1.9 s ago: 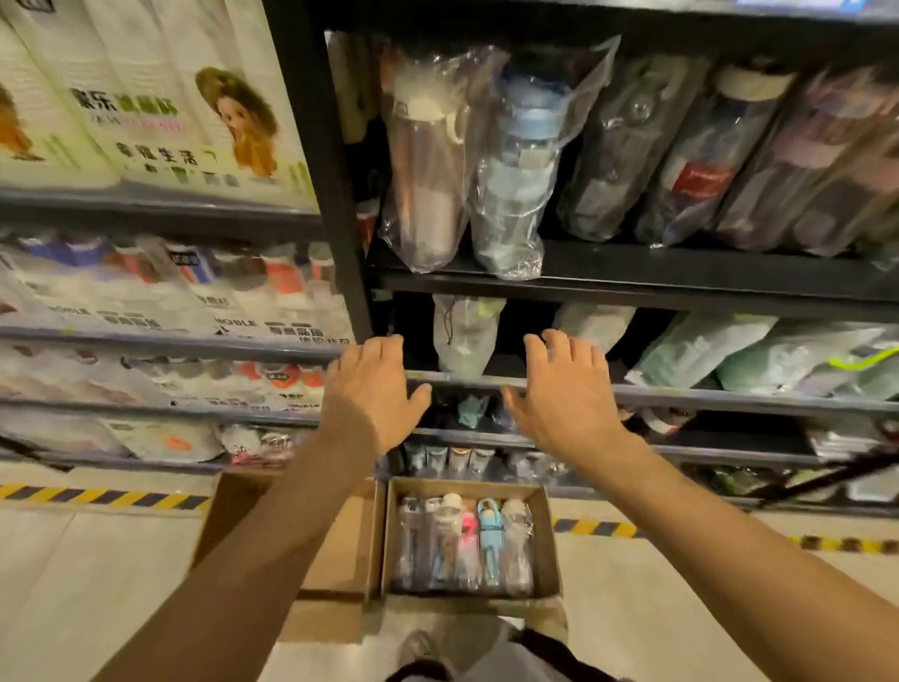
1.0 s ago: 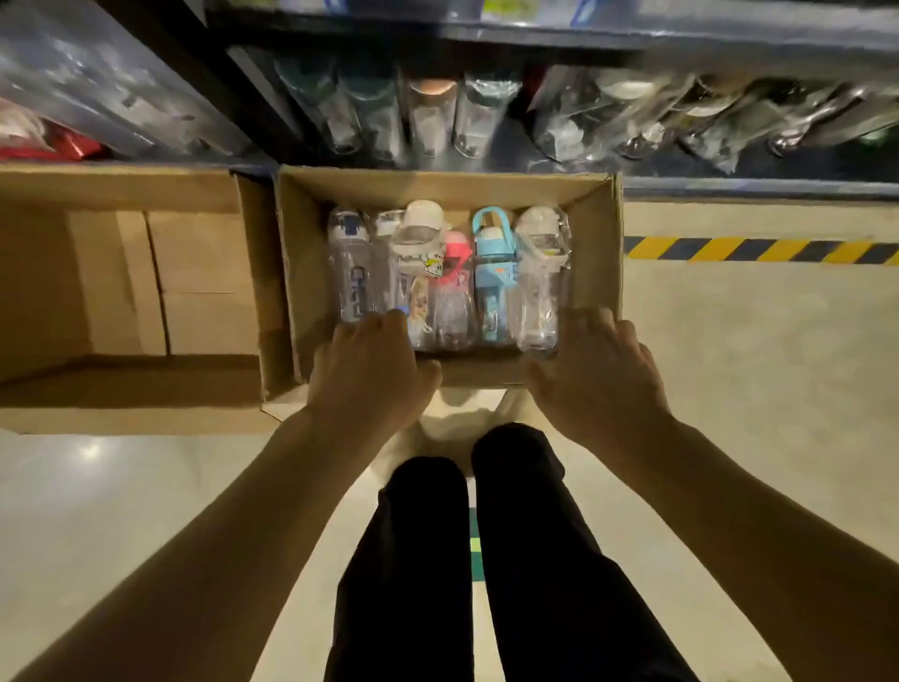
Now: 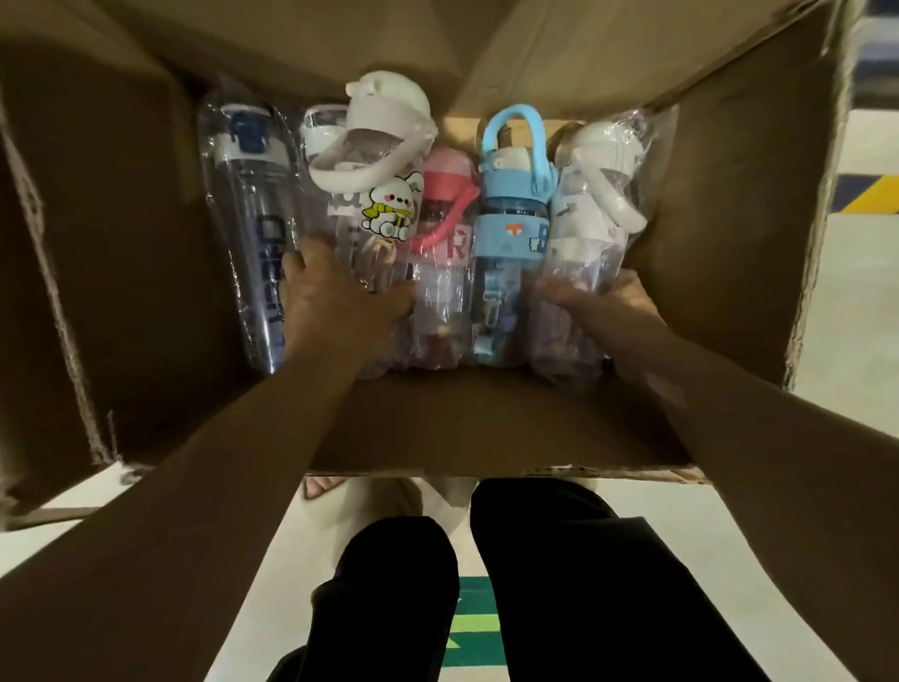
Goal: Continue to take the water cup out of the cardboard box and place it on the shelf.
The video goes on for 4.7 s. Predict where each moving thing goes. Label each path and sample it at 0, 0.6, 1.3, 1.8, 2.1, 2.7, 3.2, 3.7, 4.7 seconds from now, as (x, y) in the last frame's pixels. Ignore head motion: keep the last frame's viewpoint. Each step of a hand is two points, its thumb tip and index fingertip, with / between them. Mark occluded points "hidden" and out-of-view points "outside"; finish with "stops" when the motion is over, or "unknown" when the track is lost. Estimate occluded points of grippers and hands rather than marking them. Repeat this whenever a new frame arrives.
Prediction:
clear bottle with bunny sticker: (372, 218) (143, 228) hidden hidden hidden hidden hidden hidden hidden
wrapped clear bottle with cream lid and handle: (587, 246) outside hidden hidden hidden hidden hidden hidden hidden
left hand: (415, 284)/(327, 235) (327, 440)/(204, 322) unknown
right hand: (538, 275)/(588, 273) (675, 413)/(692, 338) unknown

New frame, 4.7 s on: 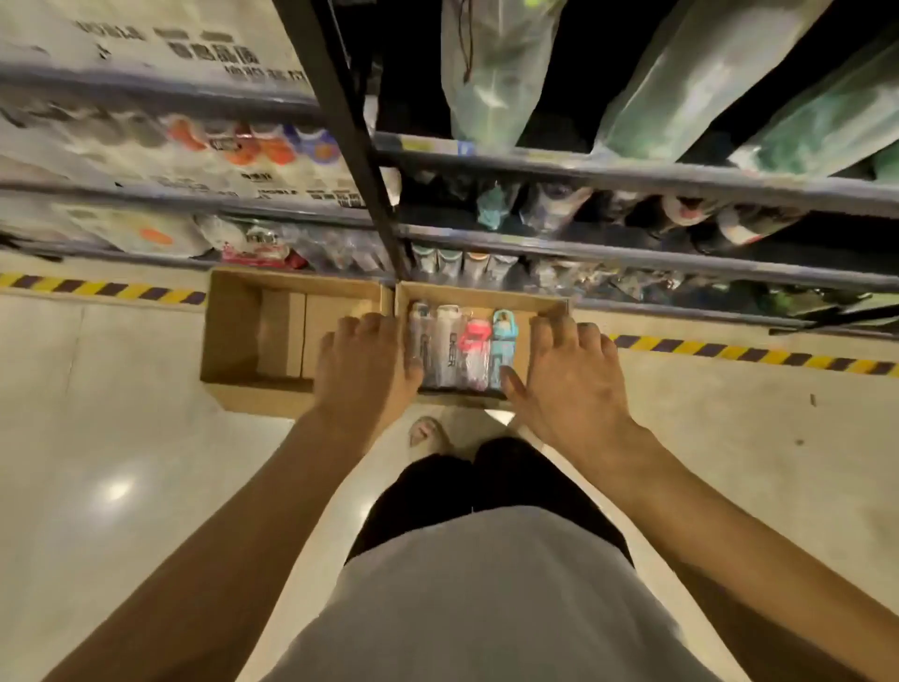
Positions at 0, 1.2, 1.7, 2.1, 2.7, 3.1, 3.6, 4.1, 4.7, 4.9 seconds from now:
wrapped clear CHEER bottle: (420, 342) (420, 349) (425, 351) (427, 348) (460, 283) (563, 104) hidden outside outside outside
light blue bottle with loop handle: (501, 347) (504, 360) (508, 361) (519, 363) (605, 309) outside outside outside outside outside
left hand: (419, 352)/(395, 326) (441, 367)/(406, 356) (440, 365)/(410, 357) (439, 370)/(421, 362) (476, 339)/(449, 310) (581, 249)/(525, 175) outside outside outside outside
right hand: (502, 366)/(545, 325) (488, 371)/(513, 364) (495, 371)/(516, 368) (505, 375)/(525, 367) (571, 354)/(598, 324) (840, 318)/outside outside outside outside outside

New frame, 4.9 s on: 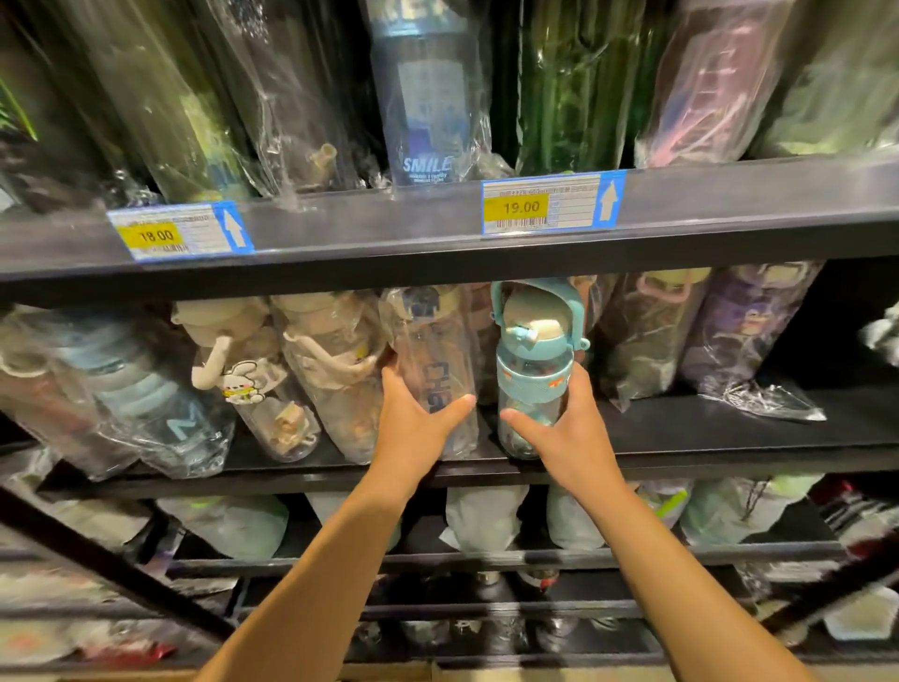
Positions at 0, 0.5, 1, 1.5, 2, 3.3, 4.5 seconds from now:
wrapped clear CHEER bottle: outside outside outside outside outside outside (170, 611)
left hand: (473, 397)/(405, 357) (471, 417)/(412, 377) (384, 507)/(364, 455) outside/(158, 633) outside outside outside/(119, 609)
right hand: (504, 413)/(542, 359) (494, 411)/(540, 364) (472, 508)/(532, 458) outside/(289, 649) outside outside outside

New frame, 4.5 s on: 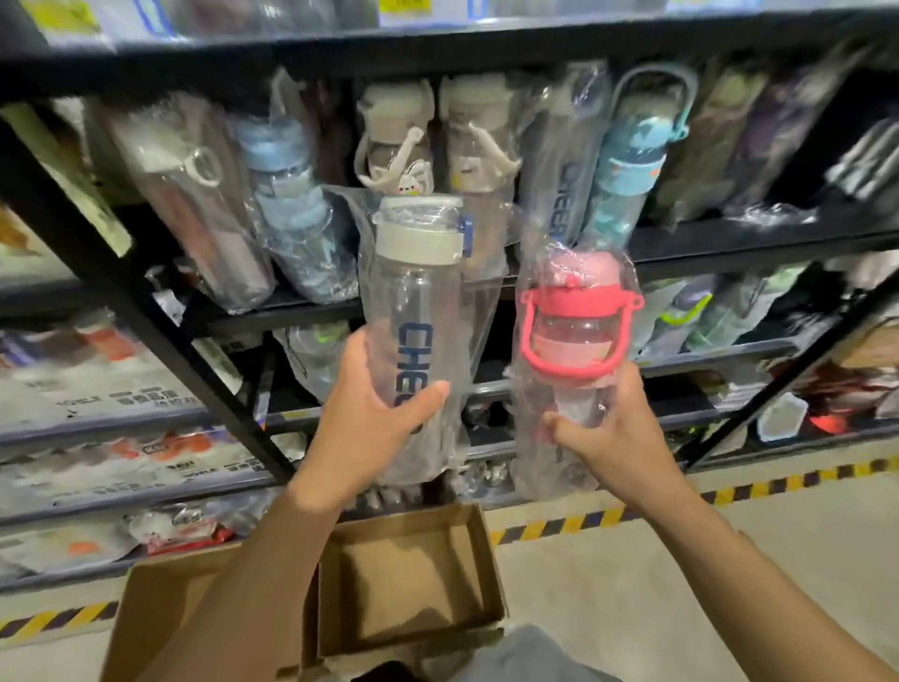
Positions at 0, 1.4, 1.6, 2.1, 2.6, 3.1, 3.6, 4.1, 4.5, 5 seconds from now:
light blue bottle with loop handle: (632, 169) (632, 169) (632, 169) (632, 169) (632, 169) (632, 169) (632, 169) (635, 160) (645, 160) (647, 159)
wrapped clear CHEER bottle: (417, 337) (733, 172) (730, 155) (721, 153) (704, 163) (715, 159) (751, 144) (737, 146) (723, 158) (721, 155)
wrapped pink bottle with handle: (573, 363) (881, 169) (839, 160) (803, 151) (787, 160) (790, 159) (799, 161) stops
left hand: (448, 383)/(395, 325) (771, 196)/(713, 162) (762, 180)/(714, 142) (743, 171)/(707, 157) (723, 199)/(676, 170) (732, 202)/(696, 176) (714, 179)/(663, 156) (673, 190)/(600, 166) (667, 191)/(629, 163) (666, 191)/(626, 169)
right hand: (541, 416)/(578, 364) (827, 209)/(884, 166) (799, 200)/(842, 153) (773, 187)/(814, 140) (763, 194)/(794, 154) (770, 197)/(796, 155) (804, 186)/(838, 164) (720, 193)/(750, 161) (693, 185)/(741, 162) (697, 187)/(731, 162)

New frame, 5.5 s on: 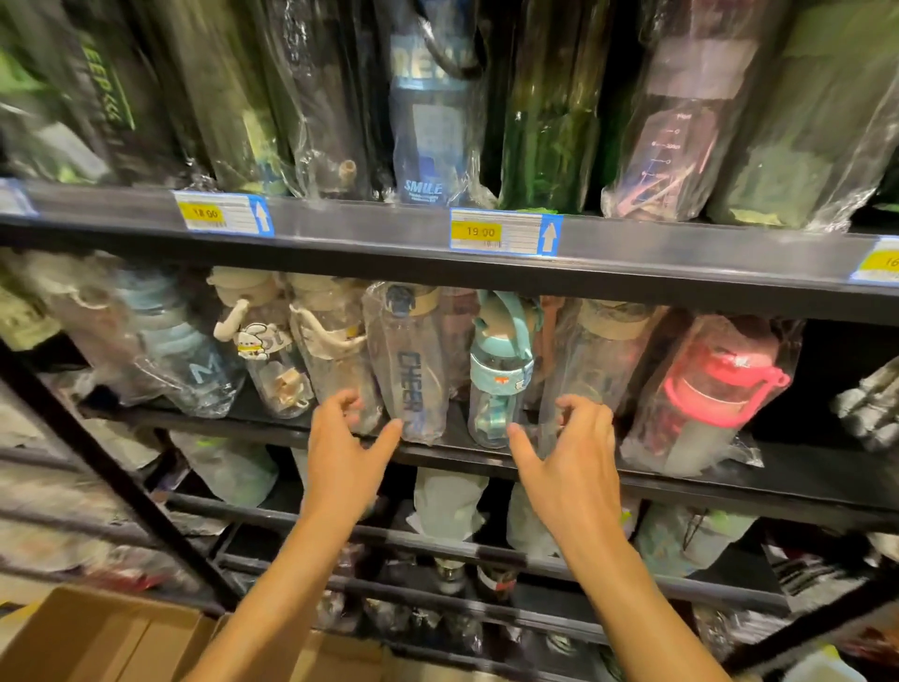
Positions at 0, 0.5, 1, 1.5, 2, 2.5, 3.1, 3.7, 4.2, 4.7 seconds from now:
clear bottle with bunny sticker: (263, 342) (263, 342) (263, 342) (263, 342) (264, 334) (249, 336) (234, 336) (248, 335) (247, 339) (228, 335)
wrapped clear bottle with cream lid and handle: (336, 349) (338, 350) (348, 350) (341, 350) (341, 345) (354, 348) (344, 363) stops
wrapped clear CHEER bottle: (410, 361) (409, 357) (416, 357) (416, 354) (385, 353) stops
wrapped pale blue bottle with letter M: (176, 342) (176, 342) (176, 342) (176, 342) (176, 342) (176, 342) (176, 342) (196, 331) (192, 335) (200, 346)
left hand: (398, 420)/(359, 391) (358, 386)/(303, 347) (356, 383)/(322, 357) (333, 392)/(307, 346) (288, 377)/(233, 343) (276, 377)/(250, 347) (177, 370)/(134, 350) (205, 360)/(155, 332) (165, 361)/(122, 324) outside
right hand: (511, 427)/(558, 403) (372, 395)/(454, 359) (385, 395)/(424, 372) (383, 396)/(441, 369) (290, 392)/(365, 352) (318, 382)/(374, 353) (255, 387)/(300, 366) (226, 374)/(263, 353) (218, 381)/(289, 346) outside/(38, 179)

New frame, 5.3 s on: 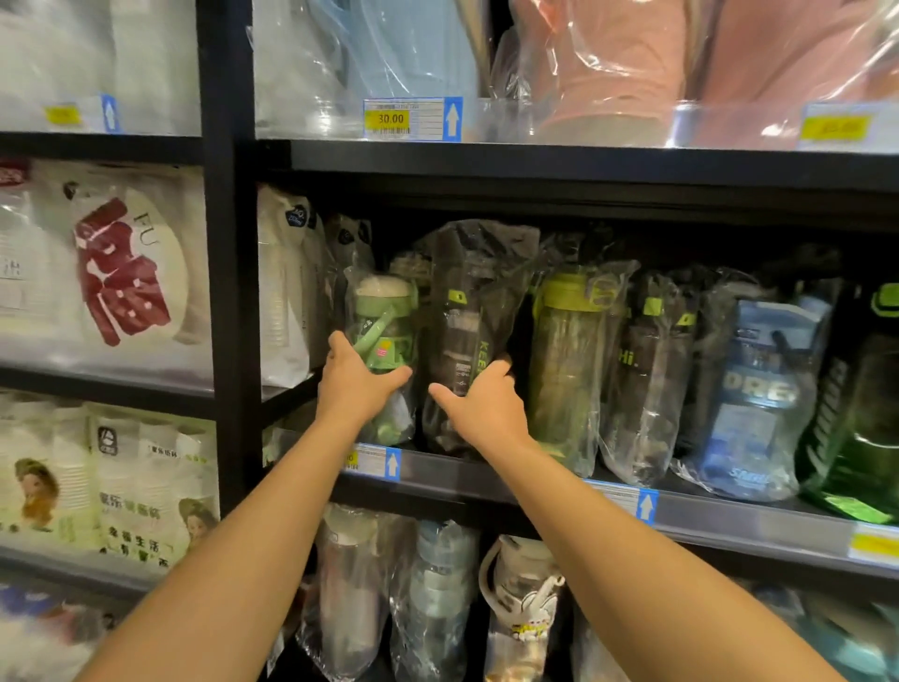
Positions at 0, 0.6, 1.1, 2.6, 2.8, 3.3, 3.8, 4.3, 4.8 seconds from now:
wrapped green bottle with white cap: (384, 356) (357, 362) (356, 356) (372, 360) (372, 360) (372, 360) hidden hidden hidden
wrapped black KEEP bottle: (464, 359) (457, 364) (456, 357) (444, 356) stops
wrapped grey Hi bottle: (649, 384) (649, 384) (649, 384) (664, 376) stops
wrapped blue SMILE bottle: (756, 398) (756, 398) (756, 398) (756, 398) (756, 398) (756, 398) (756, 398) (745, 381) (766, 389)
dark green bottle with black lid: (860, 408) (860, 408) (860, 408) (860, 408) (860, 408) (860, 408) (860, 408) (843, 391) (867, 395)
left hand: (409, 369)/(349, 344) (387, 381)/(313, 334) (386, 364)/(304, 308) (597, 412)/(530, 375) (598, 417)/(531, 384) (626, 434)/(541, 361) (887, 416)/(759, 345) (793, 420)/(703, 401) (815, 437)/(729, 395)
right hand: (430, 382)/(500, 366) (422, 406)/(477, 373) (442, 402)/(498, 360) (633, 420)/(684, 406) (637, 428)/(685, 417) (685, 431)/(731, 389) (888, 426)/outside (848, 432)/(898, 426) (861, 438)/outside

